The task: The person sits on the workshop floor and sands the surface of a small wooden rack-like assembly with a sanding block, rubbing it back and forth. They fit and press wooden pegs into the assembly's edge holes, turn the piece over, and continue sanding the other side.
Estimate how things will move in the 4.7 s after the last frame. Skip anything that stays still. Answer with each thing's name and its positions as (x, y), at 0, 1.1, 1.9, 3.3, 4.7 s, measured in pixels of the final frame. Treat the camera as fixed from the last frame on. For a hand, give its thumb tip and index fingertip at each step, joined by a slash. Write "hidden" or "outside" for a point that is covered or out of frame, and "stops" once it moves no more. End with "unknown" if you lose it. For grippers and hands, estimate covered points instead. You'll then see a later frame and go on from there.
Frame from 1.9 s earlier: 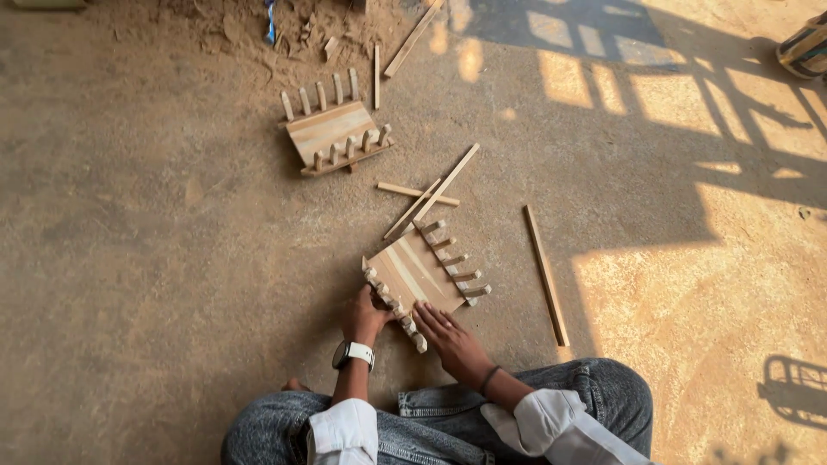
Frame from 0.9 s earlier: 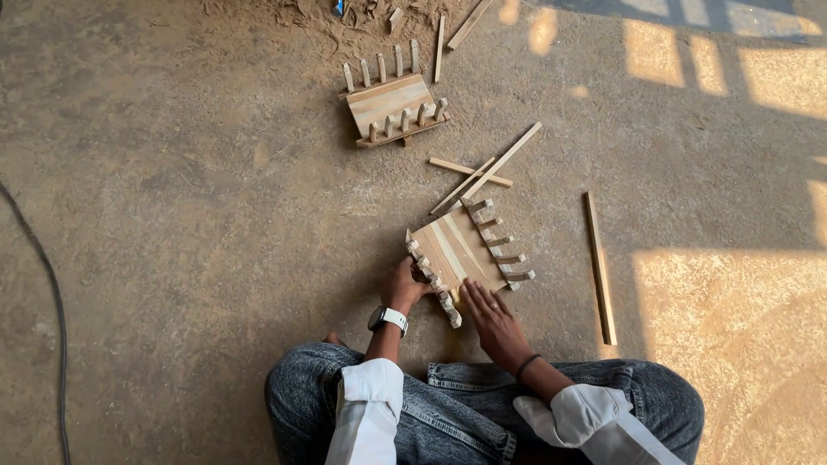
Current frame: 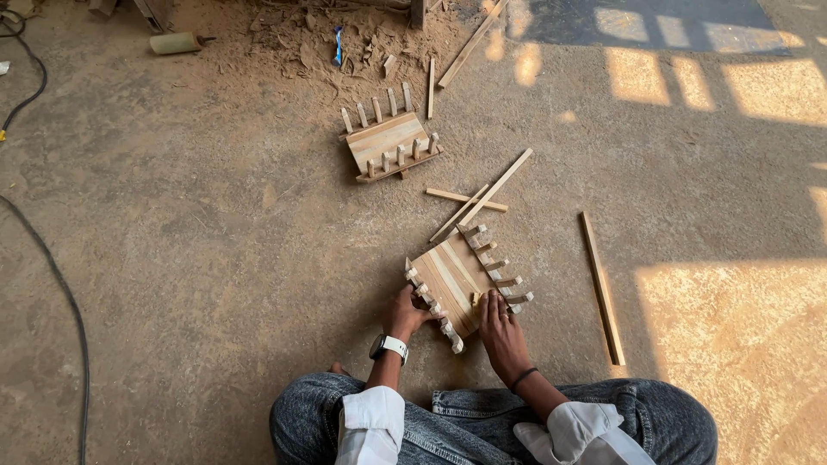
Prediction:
wooden peg rack with pale-striped base: (459, 282) (462, 279) (458, 284) (451, 280) (485, 276)
small folded sandpaper piece: (481, 301) (481, 299) (478, 315) (465, 305) (481, 270)
left hand: (453, 313)/(422, 283) (456, 310)/(419, 286) (450, 315)/(421, 295) (443, 315)/(413, 283) (471, 313)/(445, 294)
right hand: (497, 334)/(486, 298) (493, 330)/(482, 296) (492, 349)/(482, 311) (480, 330)/(470, 300) (493, 283)/(482, 256)

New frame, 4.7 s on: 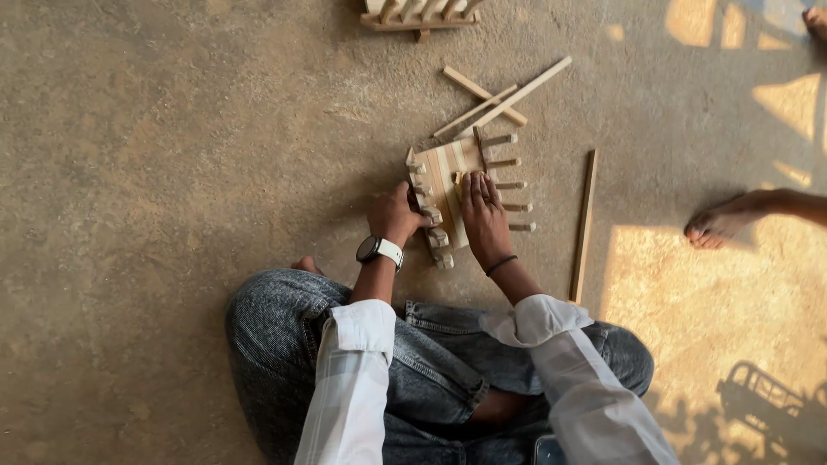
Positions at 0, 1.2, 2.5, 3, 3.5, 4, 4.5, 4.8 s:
wooden peg rack with pale-striped base: (459, 189) (443, 188) (424, 193) (421, 192) (421, 192) (425, 196) (444, 193) (443, 195)
small folded sandpaper piece: (463, 182) (450, 187) (406, 154) (409, 148) (409, 146) (385, 156) (429, 146) (433, 140)
left hand: (435, 222)/(411, 196) (423, 226)/(396, 198) (402, 223)/(375, 190) (404, 224)/(365, 181) (401, 225)/(364, 179) (410, 227)/(379, 184) (422, 214)/(392, 170) (426, 218)/(396, 183)
right hand: (471, 199)/(469, 168) (458, 205)/(456, 172) (421, 175)/(407, 141) (409, 170)/(403, 136) (409, 171)/(401, 138) (404, 167)/(380, 150) (424, 147)/(415, 141) (439, 153)/(436, 148)

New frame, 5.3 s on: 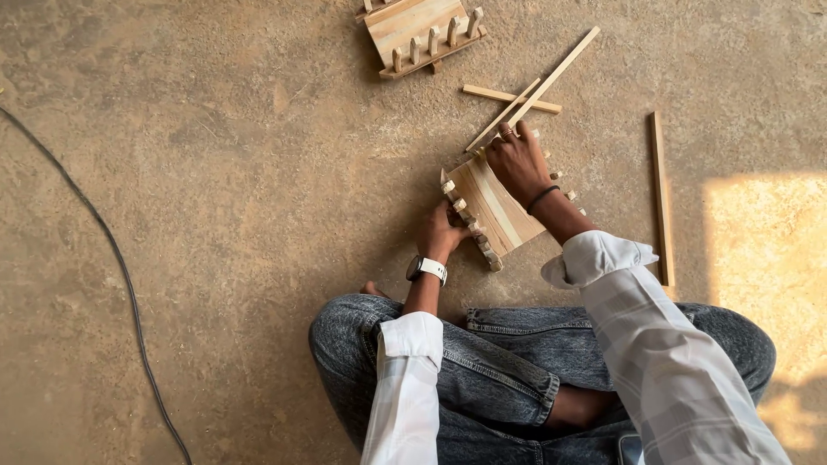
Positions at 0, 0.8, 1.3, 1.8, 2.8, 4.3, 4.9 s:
wooden peg rack with pale-striped base: (501, 200) (500, 200) (501, 199) (489, 194) (478, 201) (468, 203) (467, 201)
small folded sandpaper piece: (486, 151) (488, 152) (484, 166) (483, 214) (467, 224) (470, 244) (500, 230)
left hand: (493, 225)/(458, 196) (488, 230)/(457, 198) (481, 230)/(445, 196) (472, 233)/(434, 202) (453, 237)/(425, 209) (449, 240)/(423, 216) (449, 242)/(422, 218)
right hand: (494, 161)/(494, 160) (497, 158)/(496, 157) (490, 182)/(477, 157) (496, 226)/(480, 201) (475, 246)/(461, 215) (482, 263)/(462, 239) (515, 261)/(502, 234)

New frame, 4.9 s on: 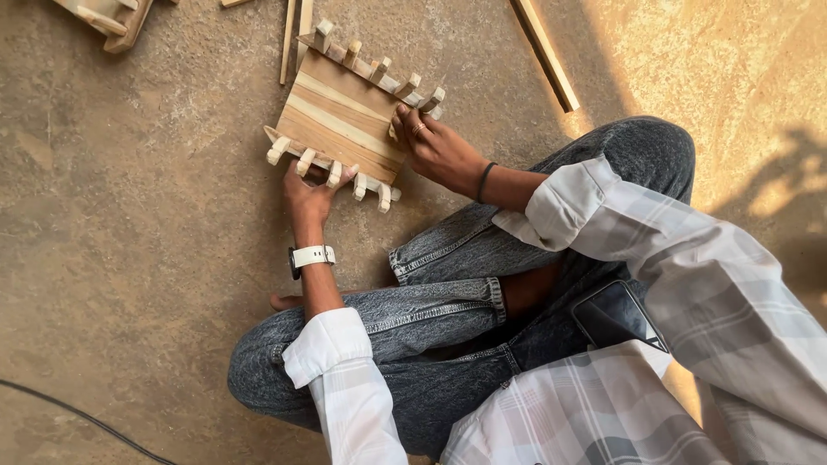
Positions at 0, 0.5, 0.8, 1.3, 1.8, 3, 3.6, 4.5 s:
wooden peg rack with pale-striped base: (349, 116) (358, 113) (361, 112) (360, 111) (364, 108) (368, 101) stops
small folded sandpaper piece: (398, 129) (407, 165) (410, 161) (395, 116) (396, 109) (406, 109) (422, 120) (405, 151)
left hand: (356, 173)/(318, 161) (363, 167)/(327, 159) (365, 166)/(326, 158) (371, 165)/(310, 152) (375, 157)/(309, 141) (362, 152)/(321, 135) (372, 149)/(327, 131) (352, 143)/(330, 127)
right hand: (430, 151)/(402, 132) (424, 165)/(395, 155) (421, 162)/(395, 146) (425, 138)/(399, 109) (420, 129)/(395, 100) (432, 131)/(405, 106) (436, 153)/(411, 136) (425, 151)/(394, 140)

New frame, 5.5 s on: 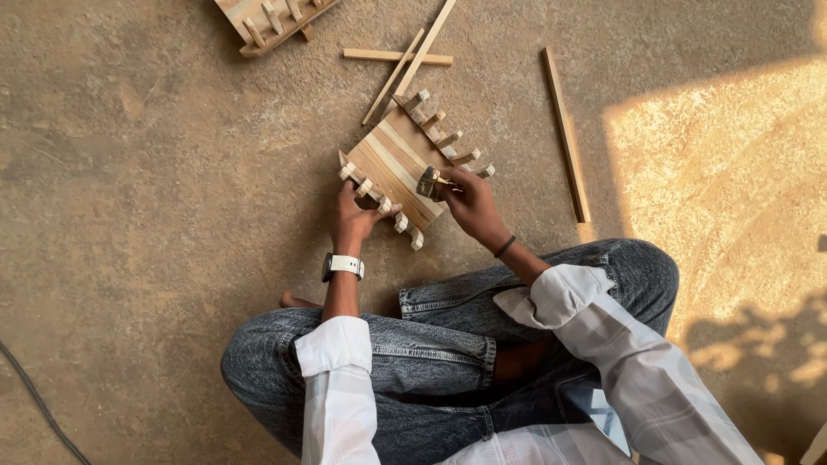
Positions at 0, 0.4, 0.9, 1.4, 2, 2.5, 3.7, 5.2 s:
small folded sandpaper piece: (433, 183) (429, 175) (417, 200) (405, 183) (388, 156) (407, 181) (386, 168) (415, 184)
left hand: (401, 209)/(358, 180) (387, 208)/(354, 180) (382, 205)/(355, 176) (405, 205)/(371, 179) (403, 197)/(368, 172) (398, 201)/(361, 171) (411, 195)/(373, 166) (374, 214)/(341, 183)
right hand: (438, 189)/(432, 178) (439, 191)/(426, 172) (434, 210)/(412, 187) (422, 196)/(403, 172) (399, 167)/(377, 142) (420, 192)/(394, 170) (405, 182)/(375, 167) (420, 225)/(403, 207)

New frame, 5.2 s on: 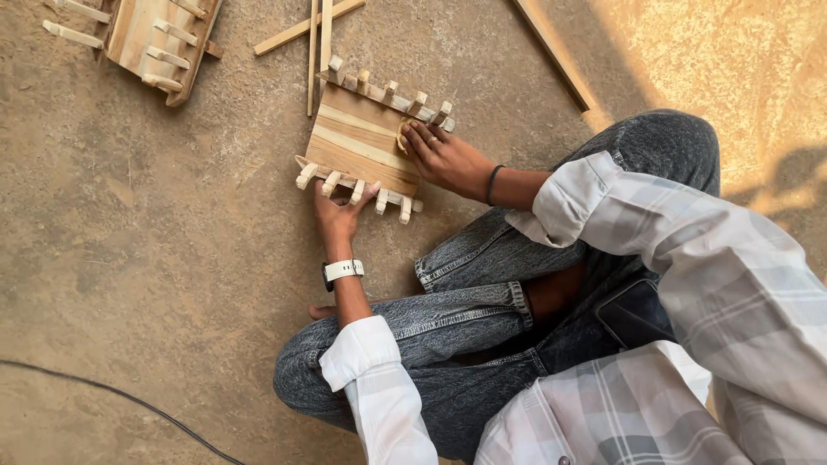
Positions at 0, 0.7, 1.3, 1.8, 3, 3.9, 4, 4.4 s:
wooden peg rack with pale-striped base: (371, 139) (373, 137) (376, 131) (377, 131) outside stops
wooden peg rack with tan base: (155, 32) (155, 32) (155, 32) (155, 32) (155, 32) (184, 22) (183, 23) (250, 88)
small folded sandpaper piece: (407, 137) (380, 131) (386, 122) (419, 129) outside outside outside outside
left hand: (379, 187)/(340, 168) (386, 177)/(351, 166) (400, 167)/(333, 156) (397, 170)/(351, 159) outside (169, 54)/(181, 68) (171, 55)/(187, 60) (206, 110)/(225, 103)
right hand: (430, 176)/(405, 166) (391, 131)/(366, 111) (395, 126)/(365, 102) (438, 138)/(405, 118) outside outside outside outside

